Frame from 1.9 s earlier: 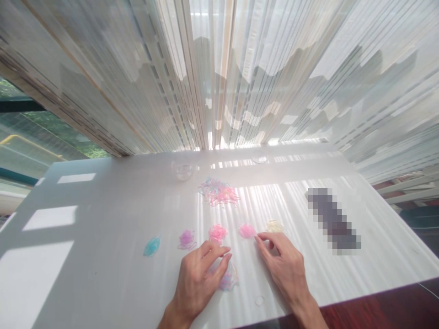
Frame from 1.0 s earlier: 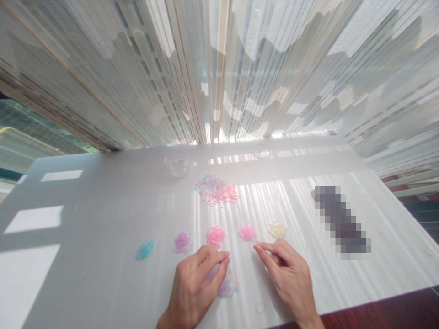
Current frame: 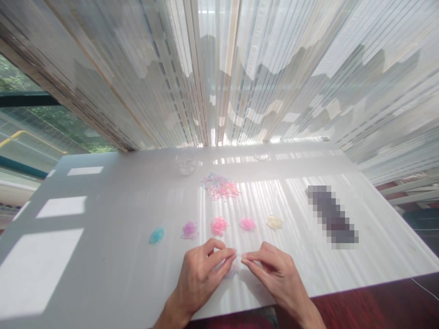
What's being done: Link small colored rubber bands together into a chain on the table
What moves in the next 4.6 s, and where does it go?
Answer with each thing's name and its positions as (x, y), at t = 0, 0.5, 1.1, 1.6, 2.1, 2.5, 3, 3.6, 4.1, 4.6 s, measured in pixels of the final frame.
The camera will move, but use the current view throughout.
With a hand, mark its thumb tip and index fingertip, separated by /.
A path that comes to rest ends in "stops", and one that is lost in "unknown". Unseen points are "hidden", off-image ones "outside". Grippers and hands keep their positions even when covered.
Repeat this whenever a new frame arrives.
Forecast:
small purple rubber band: (238, 256) (183, 240) (191, 237) (193, 239) (193, 239) (188, 234) hidden hidden hidden hidden
left hand: (230, 255)/(236, 251) (177, 246)/(182, 244) (183, 241)/(187, 243) (184, 245)/(188, 241) (185, 244)/(190, 241) (180, 239)/(183, 236) (203, 268)/(207, 266) (237, 296)/(242, 291) (237, 291)/(240, 288) (235, 292)/(237, 286)
right hand: (245, 258)/(241, 261) (249, 263)/(245, 261) (261, 272)/(256, 272) (263, 279)/(257, 275) (263, 280)/(256, 277) (263, 282)/(257, 278) (262, 287)/(258, 290) (262, 286)/(257, 292) (249, 290)/(242, 286) (244, 296)/(241, 295)

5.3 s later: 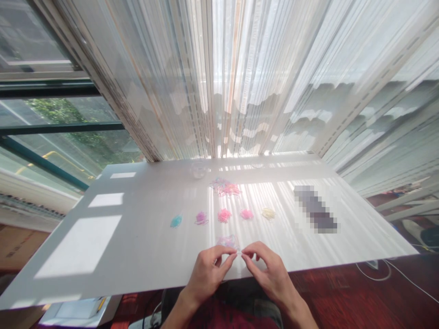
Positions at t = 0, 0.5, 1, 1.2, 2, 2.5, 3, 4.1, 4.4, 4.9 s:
small purple rubber band: (239, 252) (238, 251) (236, 247) (236, 245) (218, 232) (200, 222) hidden hidden hidden hidden
left hand: (235, 256)/(236, 256) (232, 254)/(235, 253) (230, 250)/(232, 249) (230, 248)/(232, 247) (213, 234)/(216, 234) (197, 222)/(198, 223) (201, 229)/(203, 228) (225, 246)/(229, 245) stops
right hand: (246, 255)/(243, 257) (245, 253)/(243, 256) (243, 249)/(240, 250) (242, 246)/(240, 247) (243, 244)/(240, 244) (244, 242)/(240, 244) (244, 242)/(240, 244) (238, 249)/(236, 247) (240, 248)/(238, 245) (241, 246)/(238, 248)

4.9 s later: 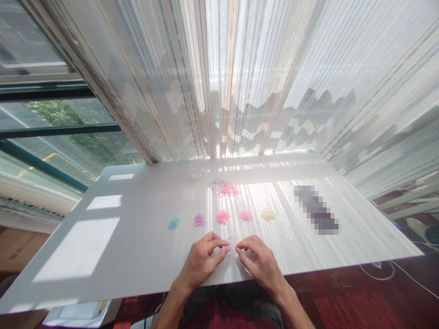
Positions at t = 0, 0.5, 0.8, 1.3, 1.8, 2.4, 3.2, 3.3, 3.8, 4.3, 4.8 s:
small pink rubber band: (233, 247) (232, 248) (232, 247) (219, 220) (221, 217) hidden hidden hidden hidden hidden hidden
left hand: (226, 249)/(231, 246) (227, 250)/(230, 248) (226, 249)/(229, 249) (215, 223)/(218, 222) (217, 218)/(219, 219) (212, 246)/(217, 242) (209, 252)/(213, 256) (209, 253)/(212, 257) (208, 249)/(209, 250) (206, 249)/(206, 250) (222, 249)/(223, 249)
right hand: (239, 248)/(237, 250) (239, 249)/(237, 251) (238, 249)/(236, 251) (240, 245)/(235, 243) (241, 243)/(236, 243) (241, 242)/(236, 243) (234, 248)/(231, 248) (234, 247)/(232, 247) (239, 241)/(236, 244) (244, 237)/(242, 243) (238, 248)/(233, 244)

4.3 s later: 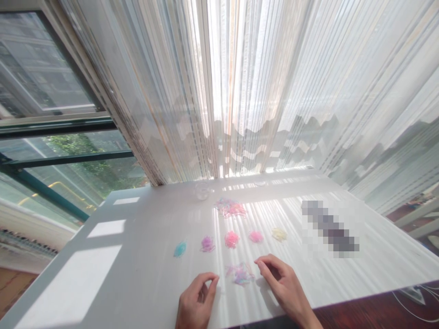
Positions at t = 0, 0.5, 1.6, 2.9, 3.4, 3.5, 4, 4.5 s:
small blue rubber band: hidden (240, 272) (240, 276) (183, 251) (181, 249) (182, 250) hidden hidden
left hand: (216, 278)/(215, 281) (235, 277)/(235, 278) (237, 280)/(239, 279) (182, 254)/(182, 252) (176, 251)/(178, 249) (178, 251)/(178, 250) (194, 260)/(196, 258) (233, 279)/(235, 278)
right hand: (258, 261)/(255, 269) (252, 275)/(246, 270) (245, 278)/(240, 277) (247, 275)/(242, 277) (247, 274)/(242, 277) (248, 274)/(242, 277) (254, 267)/(248, 268) (252, 279)/(245, 275)

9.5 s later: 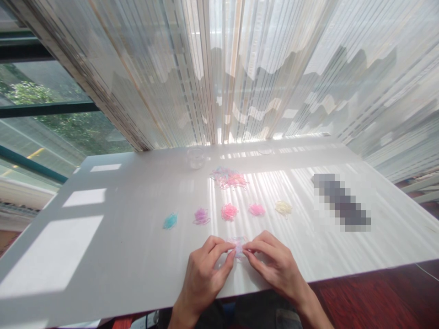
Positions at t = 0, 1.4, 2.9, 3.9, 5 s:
left hand: (232, 252)/(236, 248) (216, 245)/(219, 239) (231, 253)/(233, 249) (236, 253)/(241, 247) (233, 258)/(239, 255)

